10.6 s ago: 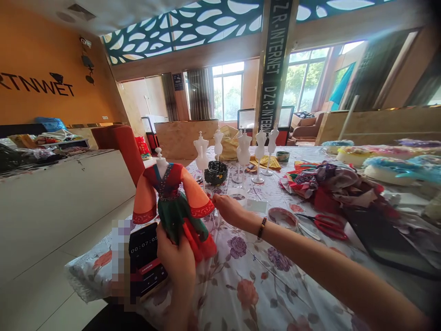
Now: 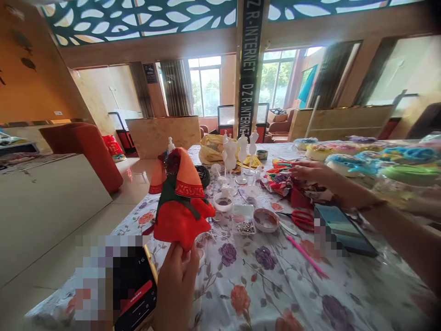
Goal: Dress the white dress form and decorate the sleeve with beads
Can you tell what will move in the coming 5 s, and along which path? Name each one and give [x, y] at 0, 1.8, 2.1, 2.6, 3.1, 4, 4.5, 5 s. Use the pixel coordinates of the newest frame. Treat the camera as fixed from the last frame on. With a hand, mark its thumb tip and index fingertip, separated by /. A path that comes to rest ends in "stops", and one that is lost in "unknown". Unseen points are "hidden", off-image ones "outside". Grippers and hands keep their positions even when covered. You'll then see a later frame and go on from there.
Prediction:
dress form in a red and green dress with orange sleeves: [177, 191] [255, 211] [252, 227] [256, 222] [254, 218] [257, 212] [265, 226] [263, 221]
left hand: [197, 247]/[196, 247] [270, 268]/[260, 255] [268, 270]/[253, 255] [268, 281]/[264, 262] [260, 288]/[270, 287] [266, 281]/[266, 264] [261, 291]/[257, 281] [259, 247]/[225, 217]

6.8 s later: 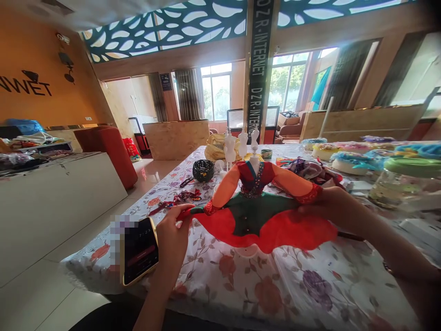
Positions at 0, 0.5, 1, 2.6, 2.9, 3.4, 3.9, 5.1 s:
dress form in a red and green dress with orange sleeves: [252, 200] [253, 202] [251, 203] [237, 199] [238, 198] [241, 199] stops
left hand: [192, 213]/[194, 207] [214, 242]/[222, 236] [222, 255]/[218, 241] [229, 170]/[237, 178] [233, 181]/[231, 169] [235, 181]/[235, 174] [238, 184]/[232, 170] [199, 215]/[198, 214]

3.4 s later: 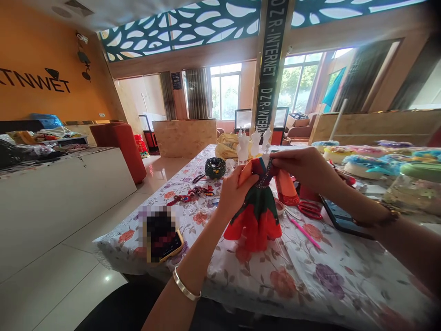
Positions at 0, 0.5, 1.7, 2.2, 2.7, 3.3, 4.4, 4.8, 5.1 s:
small strip of beads: hidden hidden hidden hidden hidden hidden [264, 223] [276, 205] [283, 206]
left hand: [257, 175]/[255, 169] [259, 177]/[253, 165] [214, 207]/[212, 207] [210, 203]/[208, 202] [212, 210]/[210, 207] [212, 209]/[209, 208] [209, 194]/[209, 195] [268, 212]/[269, 211] [281, 212]/[277, 206]
right hand: [272, 161]/[264, 160] [271, 165]/[263, 159] [316, 175]/[306, 169] [210, 235]/[206, 237] [203, 230]/[204, 222] [221, 238]/[224, 237] [264, 214]/[256, 215] [279, 202]/[271, 200] [284, 201]/[277, 199]

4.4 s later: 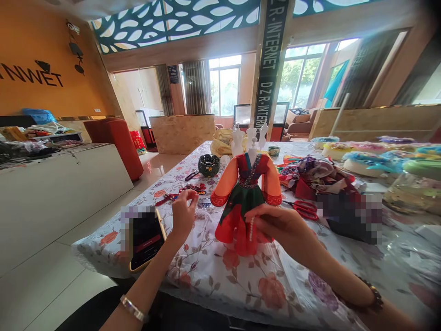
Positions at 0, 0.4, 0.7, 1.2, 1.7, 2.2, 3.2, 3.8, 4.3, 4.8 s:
small strip of beads: [251, 229] [264, 209] [273, 210] [270, 209] [273, 210] [285, 201] [288, 204] [289, 210] hidden hidden
left hand: [198, 195]/[198, 196] [255, 217]/[256, 217] [271, 217]/[266, 210] [264, 214]/[267, 210] [262, 218]/[272, 213] [260, 210]/[264, 213] [278, 206]/[285, 207] [278, 208]/[286, 216] [278, 208]/[277, 211] [295, 223]/[294, 225]
right hand: [251, 220]/[243, 219] [268, 205]/[260, 203] [274, 205]/[266, 202] [278, 207]/[270, 208] [283, 205]/[277, 208] [301, 200]/[293, 197] [294, 203]/[290, 204] [294, 205]/[290, 209] [319, 186]/[311, 181] [364, 201]/[342, 210]

